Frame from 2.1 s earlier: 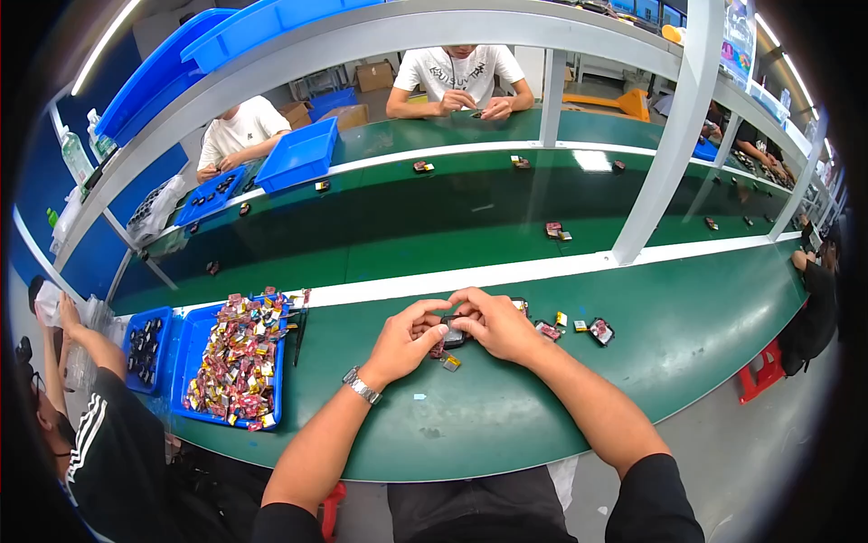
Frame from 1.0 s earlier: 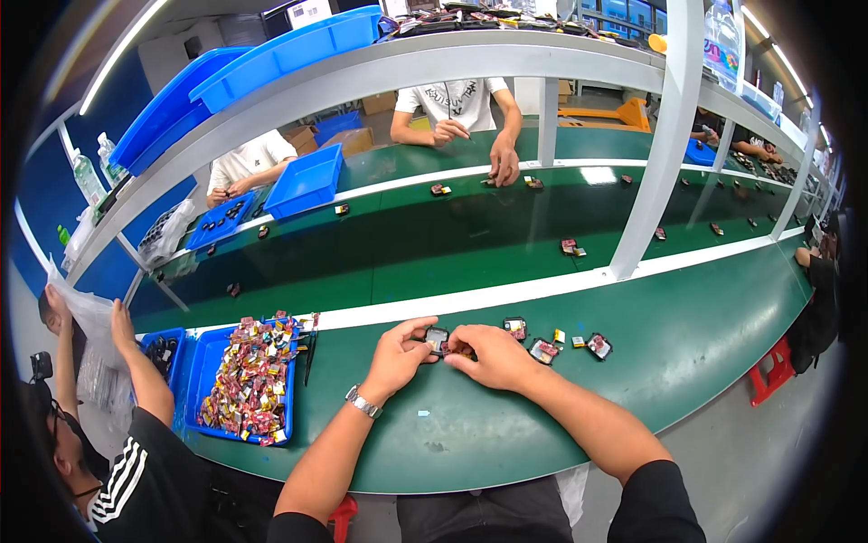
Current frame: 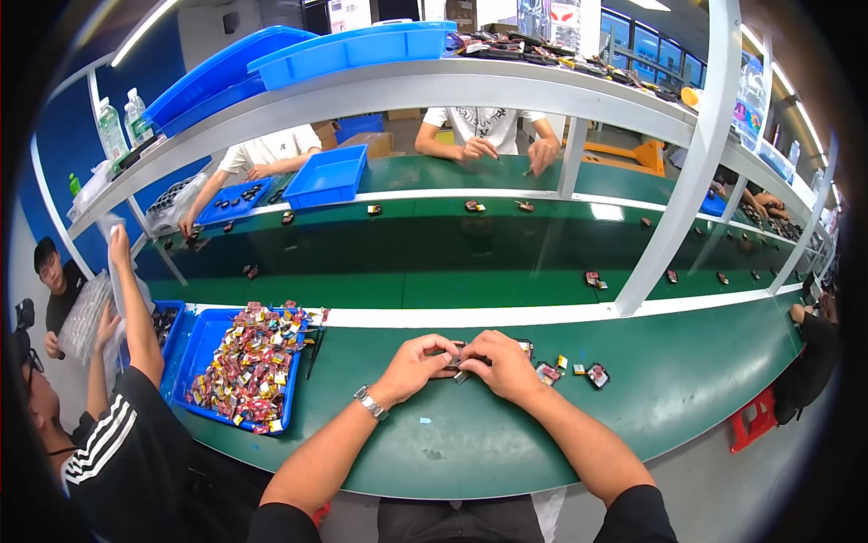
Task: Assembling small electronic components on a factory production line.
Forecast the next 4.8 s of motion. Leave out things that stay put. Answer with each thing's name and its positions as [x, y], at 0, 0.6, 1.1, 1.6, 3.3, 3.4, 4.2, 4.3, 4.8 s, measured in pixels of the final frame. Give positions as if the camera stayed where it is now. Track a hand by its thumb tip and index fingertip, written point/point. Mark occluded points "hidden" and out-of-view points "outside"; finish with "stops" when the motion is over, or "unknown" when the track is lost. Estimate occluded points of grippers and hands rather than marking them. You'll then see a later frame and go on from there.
left hand: [450, 356]/[457, 353] [449, 359]/[454, 358] [444, 353]/[453, 340] [442, 351]/[449, 341] stops
right hand: [464, 366]/[466, 357] [462, 371]/[463, 361] [458, 362]/[457, 357] [451, 362]/[450, 354] [452, 363]/[449, 352] [451, 363]/[448, 352] [449, 364]/[444, 351] [450, 363]/[445, 350] [456, 360]/[456, 349]

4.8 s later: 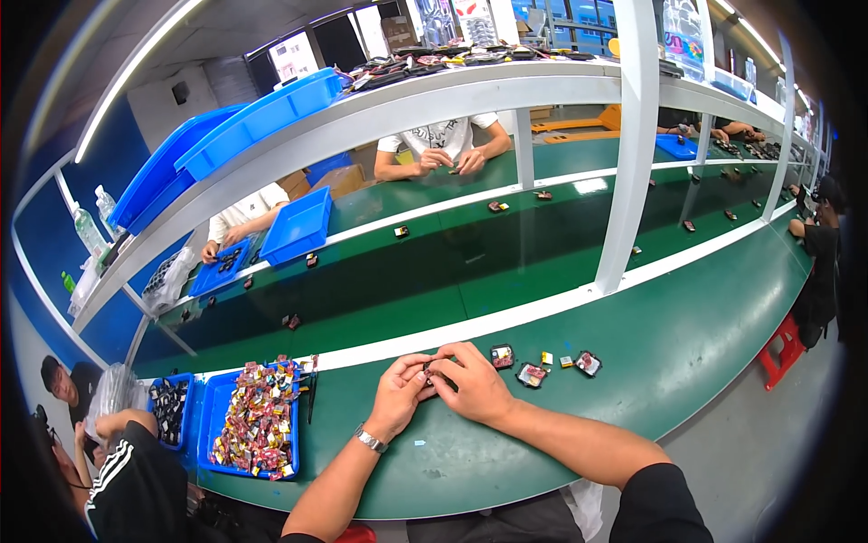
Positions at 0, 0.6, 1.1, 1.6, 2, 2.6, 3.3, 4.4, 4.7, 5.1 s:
black casing with red circuit board and battery: [430, 375] [427, 381] [428, 382] [440, 383] [406, 313] [475, 282] stops
black casing with red circuit board and battery: [502, 357] [502, 357] [502, 357] [502, 357] [501, 356] [488, 378] [434, 371] stops
left hand: [424, 372]/[427, 358] [428, 372]/[431, 360] [428, 375]/[431, 360] [429, 374]/[432, 360] [400, 303]/[401, 299] [425, 371]/[429, 355] [432, 367]/[435, 350] [435, 375]/[441, 366] [430, 375]/[437, 359] [428, 374]/[435, 360]
right hand: [438, 379]/[435, 369] [439, 377]/[439, 368] [439, 377]/[440, 370] [440, 376]/[442, 368] [508, 338]/[506, 334] [492, 368]/[480, 362] [451, 373]/[438, 362] [448, 382]/[448, 376] [444, 383]/[443, 375] [441, 384]/[436, 375]

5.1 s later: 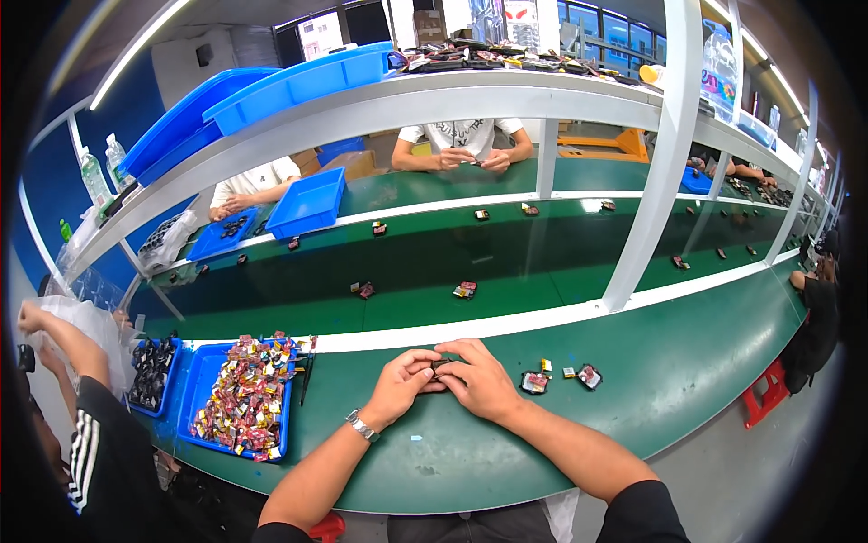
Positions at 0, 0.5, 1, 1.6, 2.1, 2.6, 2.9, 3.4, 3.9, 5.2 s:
black casing with red circuit board and battery: [437, 371] [438, 370] [437, 370] [440, 371] [443, 376] [452, 372] [450, 331] [362, 314] [452, 302] [452, 302]
black casing with red circuit board and battery: [364, 289] [364, 289] [364, 289] [364, 289] [364, 289] [364, 289] [364, 289] [364, 289] [413, 275] [353, 385]
right hand: [444, 380]/[440, 371] [442, 379]/[435, 369] [444, 379]/[438, 368] [453, 366]/[450, 359] [450, 372]/[446, 366] [453, 370]/[451, 359] [458, 324]/[462, 318] [382, 309]/[392, 303] [425, 293]/[444, 270] [443, 374]/[439, 367]

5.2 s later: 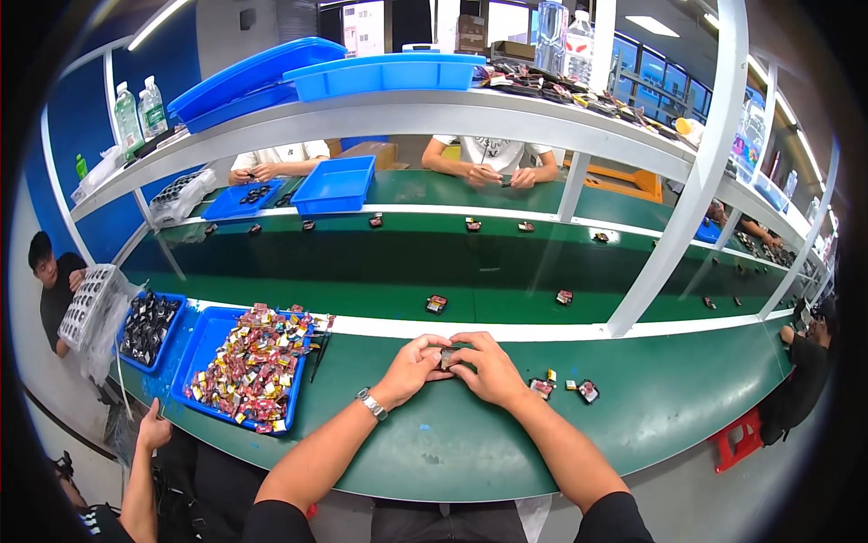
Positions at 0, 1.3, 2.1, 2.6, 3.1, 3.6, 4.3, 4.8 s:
black casing with red circuit board and battery: [446, 358] [502, 352] [506, 350] [515, 347] [533, 344] [522, 345] [522, 346] [529, 342]

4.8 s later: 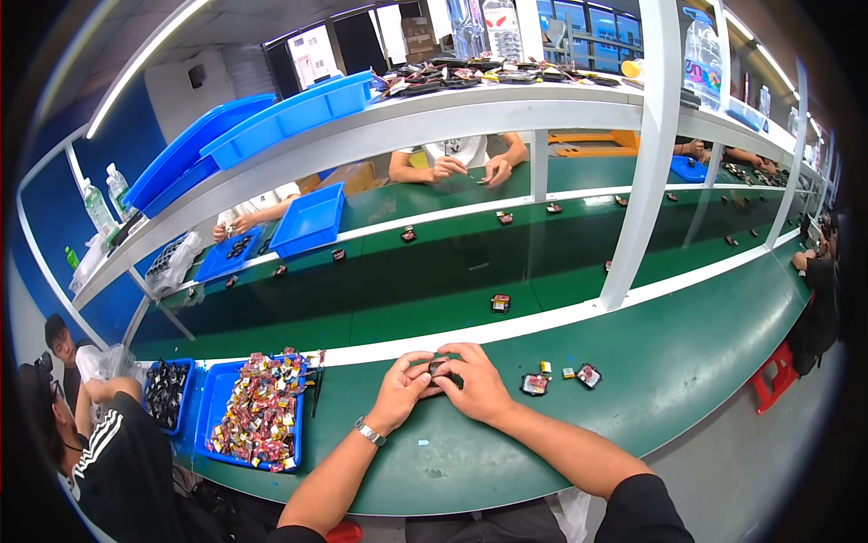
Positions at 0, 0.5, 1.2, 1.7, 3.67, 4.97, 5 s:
black casing with red circuit board and battery: [438, 368] [435, 370] [433, 374] [430, 370] [438, 391] stops
left hand: [429, 373]/[432, 358] [426, 373]/[431, 359] [426, 373]/[429, 360] [423, 371]/[428, 357] [431, 392]/[434, 386] [426, 375]/[429, 371] [426, 375]/[429, 371]

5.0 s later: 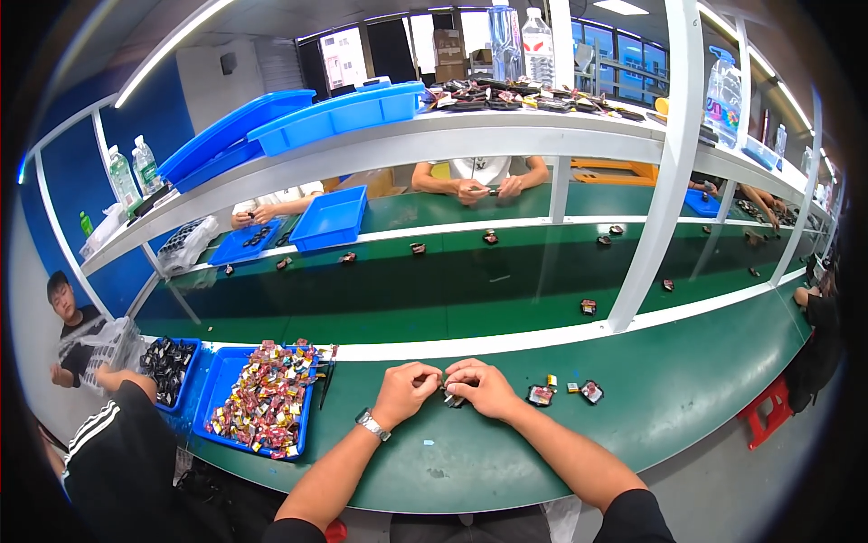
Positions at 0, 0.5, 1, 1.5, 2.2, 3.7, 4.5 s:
black casing with red circuit board and battery: [448, 390] [447, 390] [447, 390] [446, 390] [538, 173] hidden hidden
black casing with red circuit board and battery: [591, 392] [591, 392] [591, 392] [591, 392] [591, 392] [593, 388] [455, 382]
left hand: [436, 378]/[439, 375] [439, 381]/[441, 378] [439, 383]/[440, 380] [433, 374]/[433, 374] [429, 368]/[426, 380] [486, 386]/[485, 385] [451, 377]/[461, 372]
right hand: [450, 387]/[447, 385] [449, 388]/[447, 385] [449, 390]/[447, 386] [450, 389]/[448, 385] [534, 168]/[530, 169] [585, 395]/[597, 370] [473, 393]/[459, 357]

